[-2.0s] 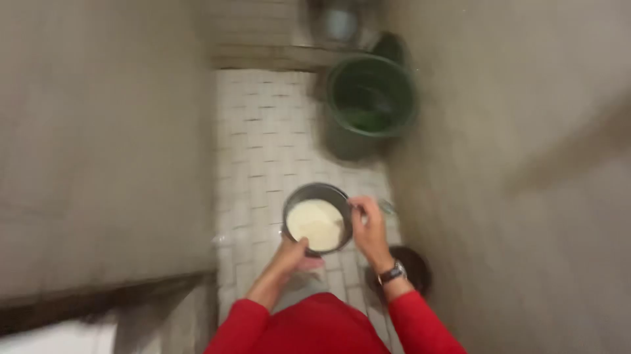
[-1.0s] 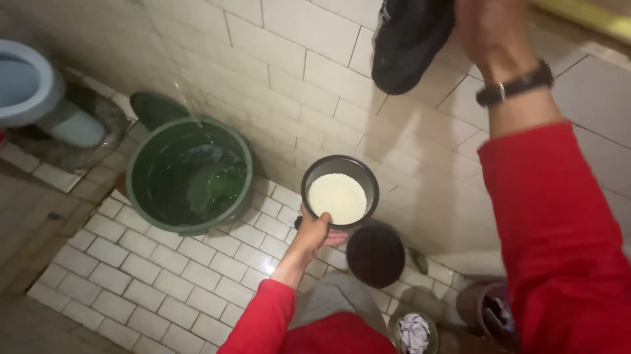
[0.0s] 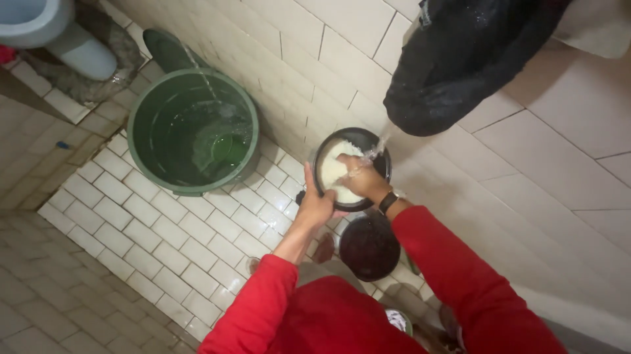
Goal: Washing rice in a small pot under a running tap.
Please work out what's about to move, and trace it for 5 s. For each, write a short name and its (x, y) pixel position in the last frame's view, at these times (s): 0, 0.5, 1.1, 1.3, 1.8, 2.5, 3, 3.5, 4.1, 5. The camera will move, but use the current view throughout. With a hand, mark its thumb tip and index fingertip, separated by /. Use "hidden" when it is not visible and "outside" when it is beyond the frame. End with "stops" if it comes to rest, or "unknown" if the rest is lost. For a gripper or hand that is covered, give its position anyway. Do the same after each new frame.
small dark pot of rice: (352, 169) (356, 169) (355, 167) (354, 169) (354, 171) (353, 169) (348, 168) (349, 167) (343, 172) (343, 182)
left hand: (333, 191)/(304, 166) (336, 192)/(317, 160) (334, 189)/(307, 162) (334, 190)/(321, 161) (334, 190)/(306, 160) (334, 191)/(311, 161) (329, 189)/(304, 164) (330, 188)/(307, 163) (326, 192)/(306, 164) (325, 199)/(299, 171)
right hand: (337, 181)/(339, 158) (341, 166)/(328, 152) (329, 162)/(338, 158) (339, 168)/(343, 160) (328, 176)/(337, 163) (337, 160)/(331, 158) (334, 152)/(332, 154) (362, 148)/(349, 149) (331, 156)/(327, 152) (336, 186)/(329, 181)

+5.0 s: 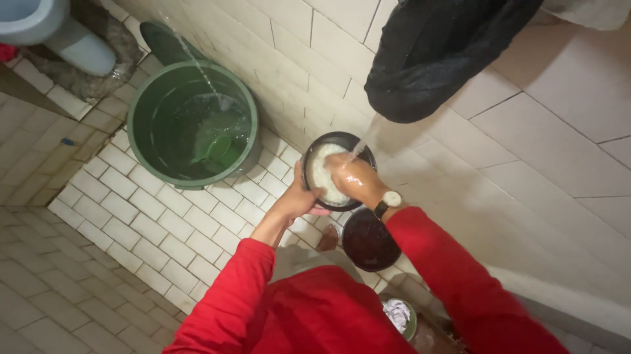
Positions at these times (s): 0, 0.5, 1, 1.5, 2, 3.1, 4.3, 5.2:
small dark pot of rice: (339, 171) (343, 181) (343, 185) (334, 160) (340, 165) (315, 161) (338, 187) (338, 185)
left hand: (321, 189)/(295, 162) (326, 199)/(300, 172) (321, 203)/(297, 169) (319, 185)/(312, 167) (310, 172)/(297, 154) (294, 180)/(274, 155) (317, 208)/(304, 174) (319, 198)/(298, 173)
right hand: (332, 176)/(324, 171) (330, 152)/(328, 153) (324, 173)/(324, 163) (363, 176)/(364, 173) (371, 176)/(369, 170) (343, 171)/(342, 172) (320, 170)/(328, 174) (317, 193)/(309, 183)

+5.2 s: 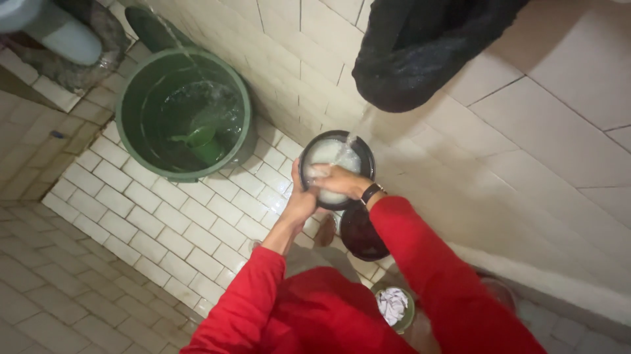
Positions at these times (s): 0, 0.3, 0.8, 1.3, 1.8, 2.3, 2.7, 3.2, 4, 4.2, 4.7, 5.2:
small dark pot of rice: (337, 170) (341, 168) (343, 170) (340, 166) (336, 164) (328, 166) (327, 169) (320, 175) (251, 205) (216, 223) (153, 246) (142, 252)
left hand: (318, 183)/(297, 158) (322, 188)/(302, 156) (323, 191)/(307, 156) (320, 188)/(304, 152) (318, 187)/(296, 157) (311, 190)/(286, 161) (311, 190)/(284, 165) (306, 196)/(279, 171) (245, 232)/(218, 219) (213, 247)/(181, 246) (129, 264)/(112, 261) (121, 264)/(106, 267)
right hand: (315, 178)/(308, 169) (318, 171)/(318, 163) (325, 162)/(327, 147) (326, 159)/(323, 151) (335, 146)/(329, 150) (318, 154)/(314, 166) (313, 165)/(308, 175) (308, 179)/(306, 190) (266, 193)/(264, 179) (233, 208)/(227, 195) (177, 232)/(175, 222) (163, 220)/(175, 222)

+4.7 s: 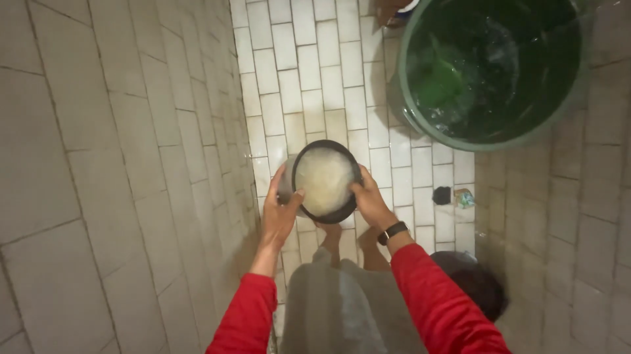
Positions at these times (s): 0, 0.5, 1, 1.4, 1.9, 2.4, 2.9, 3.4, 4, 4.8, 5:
small dark pot of rice: (324, 182) (302, 168) (297, 158) (294, 151) (293, 153) (293, 153) (294, 151) (295, 152) (331, 172) (534, 275) (534, 285)
left hand: (301, 191)/(284, 165) (290, 177)/(265, 156) (289, 176)/(264, 153) (288, 167)/(259, 149) (292, 163)/(260, 148) (296, 164)/(260, 148) (297, 161)/(261, 147) (300, 162)/(263, 147) (322, 188)/(290, 162) (497, 282)/(497, 242) (510, 294)/(490, 246)
right hand: (350, 186)/(349, 165) (340, 152)/(336, 153) (323, 171)/(319, 168) (341, 143)/(329, 140) (339, 140)/(322, 136) (339, 139)/(320, 136) (339, 139)/(320, 136) (338, 141)/(320, 137) (357, 175)/(362, 160) (518, 301)/(522, 292) (504, 296)/(516, 270)

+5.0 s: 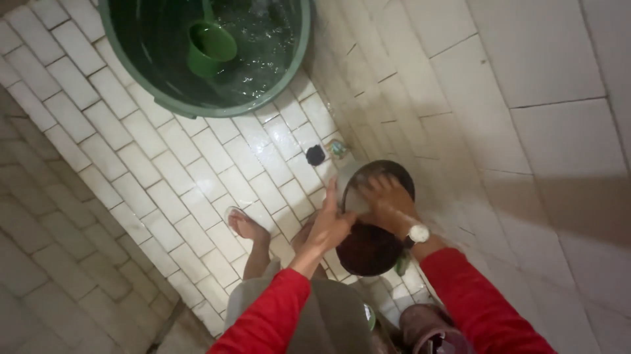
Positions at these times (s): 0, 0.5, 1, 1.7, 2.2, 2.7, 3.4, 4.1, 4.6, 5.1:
small dark pot of rice: (376, 194) (374, 193) (374, 185) (366, 199) (342, 194) (304, 210) (299, 205) (375, 185) (371, 175) (367, 173)
left hand: (353, 214)/(331, 177) (348, 216)/(326, 180) (351, 209)/(327, 171) (342, 224)/(318, 189) (322, 222)/(296, 182) (279, 234)/(257, 198) (277, 229)/(255, 190) (355, 209)/(332, 170) (352, 202)/(325, 164) (349, 199)/(321, 165)
right hand: (360, 217)/(359, 187) (351, 183)/(360, 187) (351, 197)/(359, 170) (347, 206)/(335, 193) (318, 205)/(326, 183) (285, 217)/(276, 204) (288, 190)/(292, 192) (377, 159)/(372, 169) (378, 151)/(379, 151) (381, 152)/(370, 144)

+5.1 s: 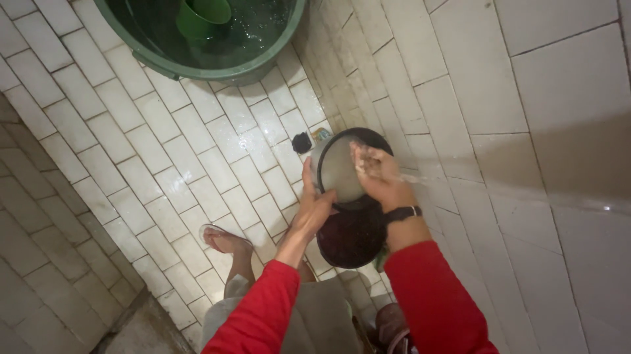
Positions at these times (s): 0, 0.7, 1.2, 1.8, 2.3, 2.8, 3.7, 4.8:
small dark pot of rice: (353, 169) (352, 167) (351, 169) (353, 171) (352, 171) (345, 161) (324, 176) (296, 201)
left hand: (333, 194)/(307, 158) (333, 191)/(305, 158) (331, 196)/(304, 159) (333, 197)/(307, 162) (333, 196)/(305, 161) (327, 198)/(297, 153) (305, 203)/(282, 160) (272, 225)/(253, 183)
right hand: (368, 152)/(358, 144) (378, 165)/(365, 153) (355, 164)/(352, 162) (370, 154)/(371, 167) (360, 171)/(361, 160) (388, 182)/(380, 175) (384, 185)/(378, 181) (359, 187)/(356, 184)

